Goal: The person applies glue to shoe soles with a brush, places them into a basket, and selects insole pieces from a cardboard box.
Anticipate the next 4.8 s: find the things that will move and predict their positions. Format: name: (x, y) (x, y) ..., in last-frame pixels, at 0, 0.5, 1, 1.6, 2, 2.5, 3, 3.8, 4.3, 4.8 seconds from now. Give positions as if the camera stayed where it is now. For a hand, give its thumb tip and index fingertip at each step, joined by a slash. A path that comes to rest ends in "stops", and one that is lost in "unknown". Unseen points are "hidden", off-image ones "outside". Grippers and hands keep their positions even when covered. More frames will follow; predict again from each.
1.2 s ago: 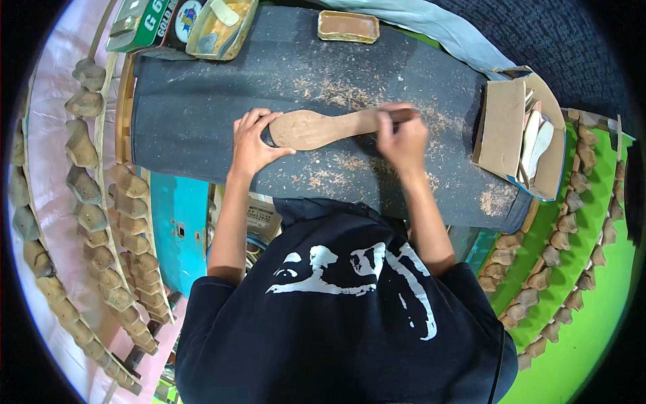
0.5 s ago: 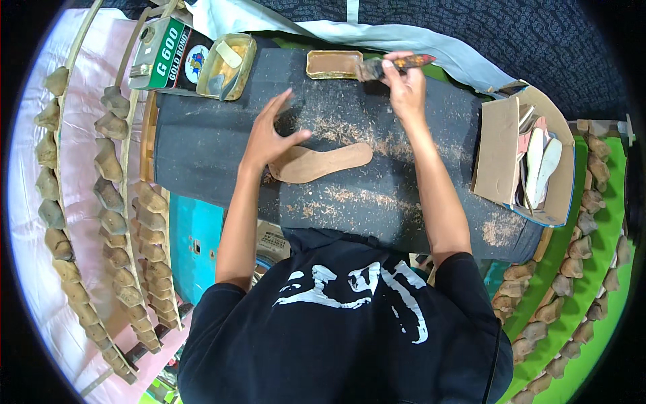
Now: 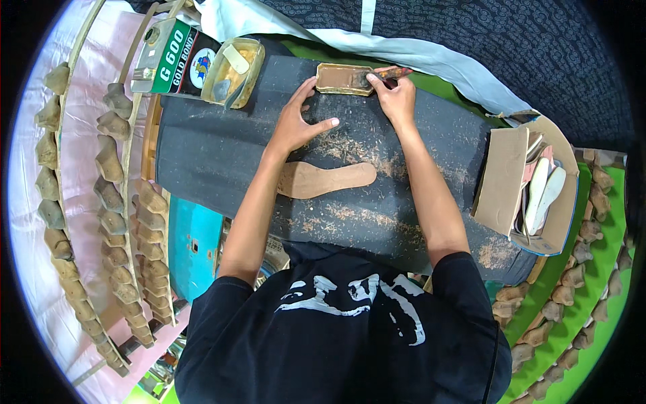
glue brush with reddish-brown handle: (382, 74) (362, 77) stops
white shoe sole with tan side: (325, 180) (325, 180) (325, 180) (322, 176) (311, 178) (283, 191) (287, 246) (271, 320) (255, 330) (245, 321)
left hand: (336, 122)/(315, 78) (337, 119)/(316, 78) (313, 132)/(291, 95) (278, 174)/(274, 166) (263, 176)/(259, 162) (267, 189)/(278, 173) (276, 242)/(288, 226) (265, 321)/(268, 305) (255, 329)/(257, 319) (248, 319)/(246, 314)
right hand: (368, 77)/(376, 76) (343, 80)/(372, 62) (386, 85)/(399, 72) (373, 172)/(381, 162) (366, 192)/(378, 196) (323, 225)/(331, 202) (326, 269)/(326, 251) (309, 325)/(296, 305) (286, 340)/(273, 325) (270, 334)/(263, 321)

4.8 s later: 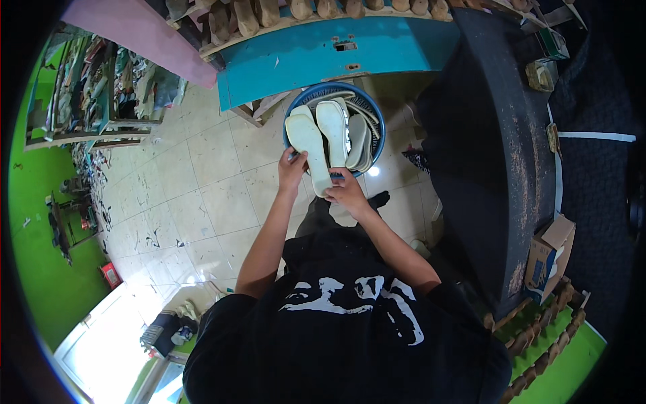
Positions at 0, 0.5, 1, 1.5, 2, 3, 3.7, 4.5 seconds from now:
white shoe sole with tan side: (311, 149) (308, 141) (307, 140) (304, 137) (304, 137) hidden hidden hidden
left hand: (306, 152)/(301, 147) (303, 148)/(302, 143) (304, 153)/(296, 139) (362, 171)/(362, 165) (458, 197)/(460, 194) (537, 237)/(538, 239) (541, 258)/(542, 259) (552, 262)/(560, 256)
right hand: (326, 193)/(328, 172) (318, 177)/(322, 164) (317, 179)/(322, 165) (380, 176)/(382, 170) (473, 206)/(473, 205) (530, 240)/(529, 241) (544, 267)/(546, 269) (563, 283)/(565, 281)

